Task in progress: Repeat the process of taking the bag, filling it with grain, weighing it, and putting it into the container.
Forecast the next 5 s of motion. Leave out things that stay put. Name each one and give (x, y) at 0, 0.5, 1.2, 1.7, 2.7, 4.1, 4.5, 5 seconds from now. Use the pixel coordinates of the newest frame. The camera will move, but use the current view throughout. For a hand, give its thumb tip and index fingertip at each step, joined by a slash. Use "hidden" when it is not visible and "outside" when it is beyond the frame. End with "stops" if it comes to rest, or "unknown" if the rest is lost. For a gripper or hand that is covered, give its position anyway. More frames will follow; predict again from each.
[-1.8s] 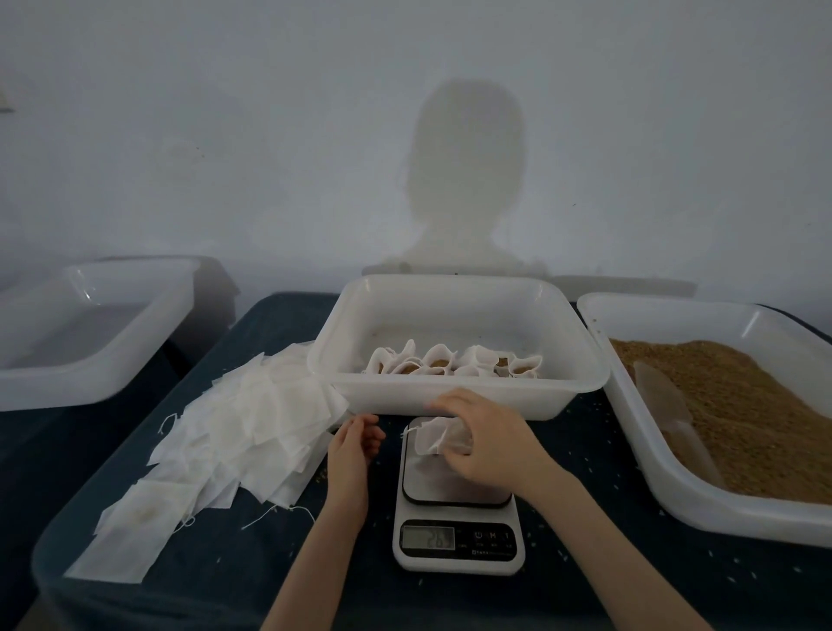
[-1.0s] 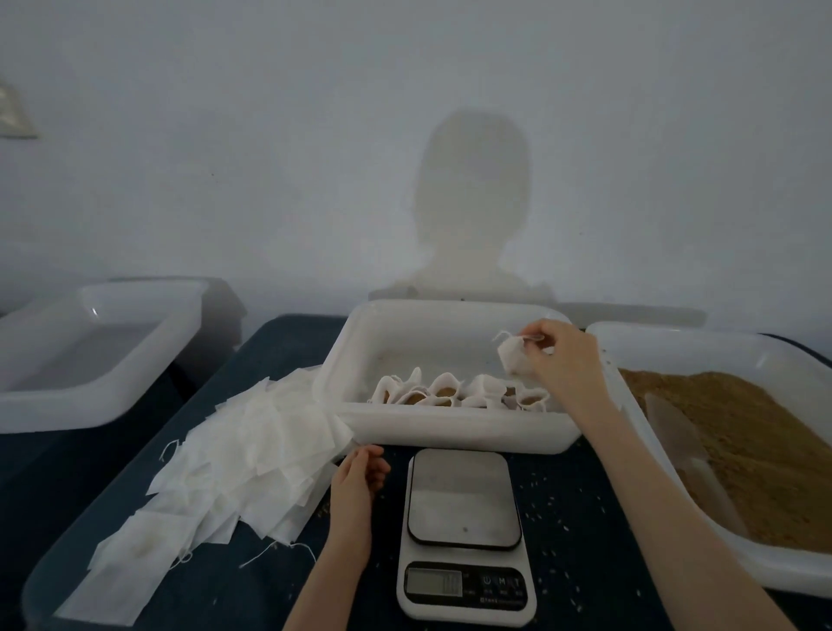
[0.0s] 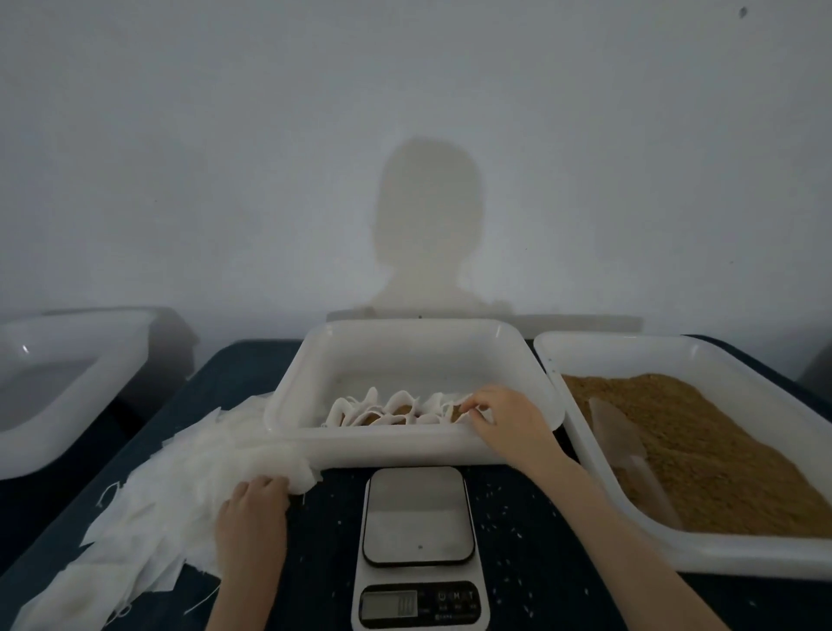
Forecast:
white drawstring filter bag: hidden (292, 477) (341, 462) (249, 428) (368, 452) (440, 458) stops
left hand: (280, 504)/(283, 493) (275, 480)/(279, 496) (312, 442)/(324, 444) (198, 432)/(206, 423) (366, 428)/(354, 421) (472, 492)/(452, 409) (464, 485)/(457, 435) (449, 482)/(454, 469)
right hand: (470, 409)/(460, 416) (423, 440)/(411, 446) (376, 436)/(353, 435) (293, 471)/(289, 476) (385, 434)/(376, 446) (447, 449)/(438, 463) (450, 444)/(472, 476) (457, 452)/(480, 477)

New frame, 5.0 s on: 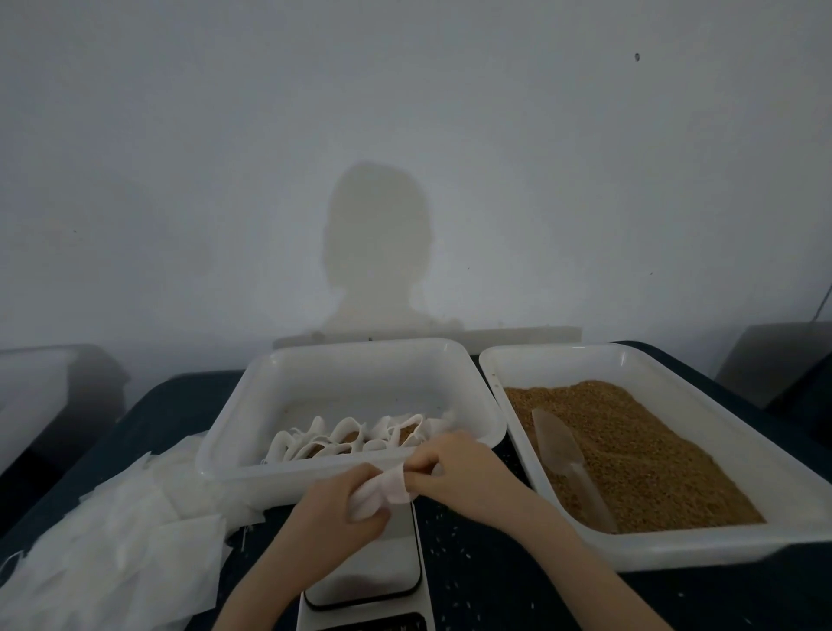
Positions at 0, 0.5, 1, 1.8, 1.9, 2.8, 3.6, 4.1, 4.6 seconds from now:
white drawstring filter bag: (380, 492) (406, 482) (434, 488) (427, 496) (425, 498) (407, 501) (357, 491) (355, 499) (350, 511)
clear plastic scoop: (568, 461) (567, 456) (566, 451) (570, 437) (563, 434) (551, 397) (467, 477) (443, 483) (432, 494)
left hand: (391, 510)/(394, 495) (417, 500)/(416, 481) (446, 503)/(444, 499) (436, 510)/(434, 506) (432, 509)/(435, 499) (414, 498)/(413, 484) (376, 508)/(373, 478) (384, 516)/(378, 470) (375, 523)/(377, 475)
right hand: (396, 479)/(419, 502) (570, 487)/(609, 493) (587, 492)/(595, 479) (603, 445)/(606, 444) (591, 450)/(595, 449) (583, 405)/(582, 400) (551, 469)/(518, 451) (520, 466)/(489, 460) (503, 469)/(476, 460)

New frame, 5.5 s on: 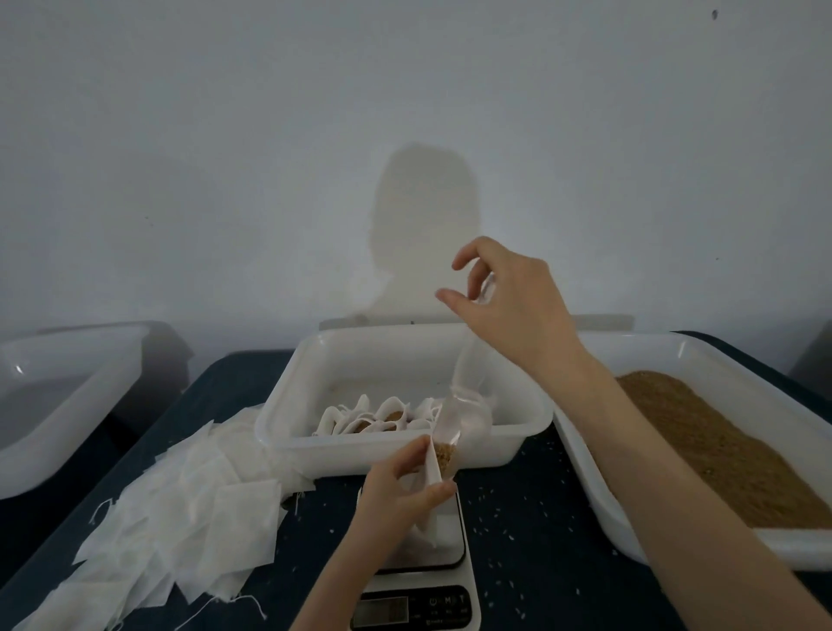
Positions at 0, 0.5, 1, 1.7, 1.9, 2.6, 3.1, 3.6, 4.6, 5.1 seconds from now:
white drawstring filter bag: (426, 494) (441, 500) (390, 449) (404, 504) stops
clear plastic scoop: (468, 397) (460, 396) (473, 410) (614, 434) (612, 444) (605, 449) stops
left hand: (454, 486)/(442, 443) (472, 486)/(462, 445) (413, 454)/(400, 415) (393, 472)/(411, 482) (399, 479)/(417, 475) (320, 470)/(341, 470) (324, 483)/(344, 489) (322, 486)/(342, 490) (331, 479)/(349, 487) (383, 500)/(389, 483)
right hand: (435, 292)/(455, 270) (421, 271)/(423, 271) (533, 401)/(533, 395) (644, 432)/(689, 477) (635, 448)/(677, 483) (497, 465)/(503, 482) (485, 497)/(502, 527) stops

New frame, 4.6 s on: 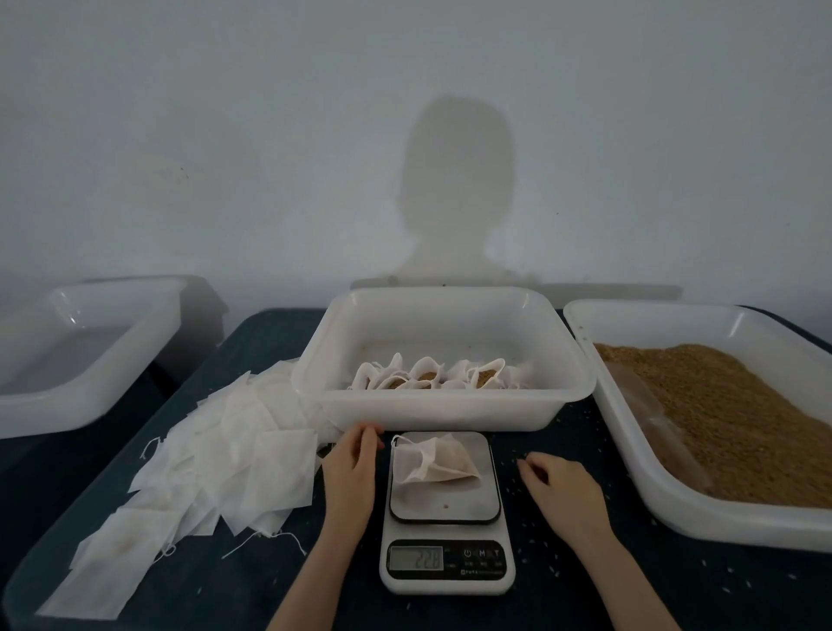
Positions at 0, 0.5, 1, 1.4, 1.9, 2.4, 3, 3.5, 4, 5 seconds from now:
white drawstring filter bag: (435, 461) (441, 462) (426, 337) (434, 378) stops
white drawstring filter bag: (282, 468) (282, 468) (282, 468) (282, 468) (282, 468) (279, 471) (422, 436) (464, 463) (477, 463) (480, 461)
left hand: (367, 432)/(384, 441) (419, 454)/(424, 439) (405, 317)/(419, 315) (418, 369)/(423, 372) (303, 436)/(303, 427) (296, 447)/(304, 430) (422, 436)/(440, 414) (482, 500)/(463, 403) (463, 457)/(468, 456) (503, 505)/(500, 414)
right hand: (519, 460)/(532, 490) (518, 461)/(531, 491) (518, 460)/(533, 490) (518, 459)/(535, 488) (516, 460)/(529, 488) (518, 461)/(536, 491) (465, 421)/(455, 447) (450, 436)/(462, 460) (467, 428)/(480, 461) (468, 463)/(466, 469)

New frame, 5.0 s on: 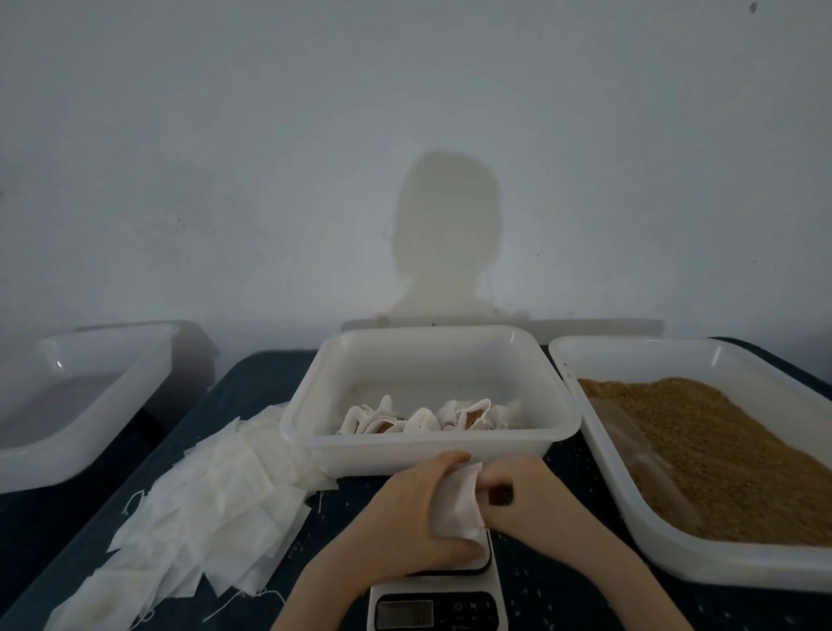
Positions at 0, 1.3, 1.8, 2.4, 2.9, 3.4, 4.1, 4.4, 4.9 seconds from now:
white drawstring filter bag: (458, 511) (534, 476) (535, 478) (537, 485) (531, 490) (527, 495) (488, 470) (475, 473) (468, 485)
clear plastic scoop: (640, 455) (644, 449) (703, 462) (699, 495) (703, 456) (693, 448) (595, 447) (562, 458) (536, 460)
left hand: (490, 554)/(485, 457) (530, 501)/(534, 478) (529, 506)/(531, 484) (533, 510)/(536, 487) (526, 512)/(530, 478) (529, 515)/(526, 486) (501, 491)/(494, 448) (493, 494)/(483, 441) (495, 498)/(474, 439)
right hand: (454, 511)/(452, 516) (678, 499)/(684, 491) (790, 432)/(754, 434) (788, 486)/(755, 488) (809, 459)/(778, 456) (800, 462)/(764, 460) (723, 461)/(681, 462) (669, 449)/(623, 442) (630, 438)/(589, 437)

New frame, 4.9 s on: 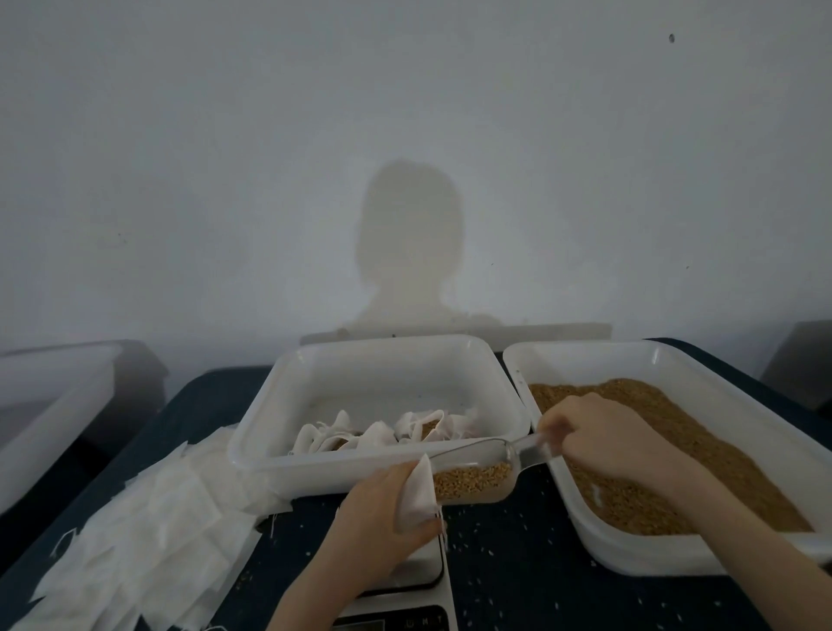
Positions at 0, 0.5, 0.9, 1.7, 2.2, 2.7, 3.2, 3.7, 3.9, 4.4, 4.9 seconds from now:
white drawstring filter bag: (417, 498) (417, 493) (420, 484) (409, 505) (389, 512) (382, 516) (382, 516) (382, 516) (382, 516) (393, 503) (381, 394)
clear plastic scoop: (484, 468) (465, 446) (447, 416) (573, 390) (588, 455) stops
left hand: (444, 509)/(425, 451) (448, 505)/(418, 466) (451, 489)/(424, 491) (392, 492)/(408, 495) (376, 503)/(386, 504) (309, 498)/(326, 508) (311, 512)/(324, 516) (314, 511)/(326, 515) (347, 508)/(344, 504) (385, 478)/(393, 475) (368, 381)/(379, 377)
right hand: (569, 442)/(533, 443) (520, 379)/(486, 389) (469, 333)/(462, 365) (633, 435)/(626, 431) (624, 487)/(627, 498) (512, 418)/(519, 439) (442, 510)/(460, 534) stops

